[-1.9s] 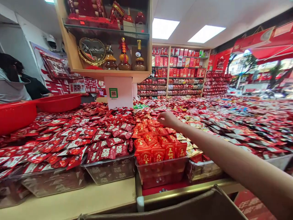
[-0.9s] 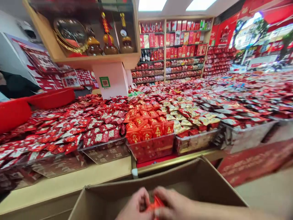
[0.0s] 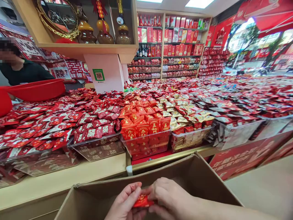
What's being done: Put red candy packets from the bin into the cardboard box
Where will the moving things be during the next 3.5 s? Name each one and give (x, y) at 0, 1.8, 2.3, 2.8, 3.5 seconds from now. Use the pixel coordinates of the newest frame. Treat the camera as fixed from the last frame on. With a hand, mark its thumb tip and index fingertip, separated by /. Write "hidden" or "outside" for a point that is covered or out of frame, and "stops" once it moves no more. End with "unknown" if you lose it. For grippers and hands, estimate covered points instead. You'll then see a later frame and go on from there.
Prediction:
red candy packet with gold lettering: (143, 200) (143, 192) (144, 191) (156, 110) (143, 113)
right hand: (152, 211)/(149, 202) (148, 205)/(149, 196) (147, 205)/(154, 198) (158, 112)/(159, 109) (142, 110)/(143, 109)

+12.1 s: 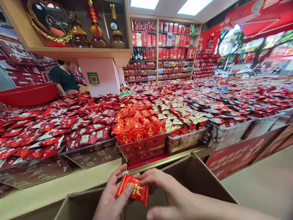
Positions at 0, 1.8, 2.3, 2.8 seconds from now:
red candy packet with gold lettering: (134, 189) hidden hidden outside
right hand: (147, 213)/(141, 190) (141, 116)/(142, 114) unknown

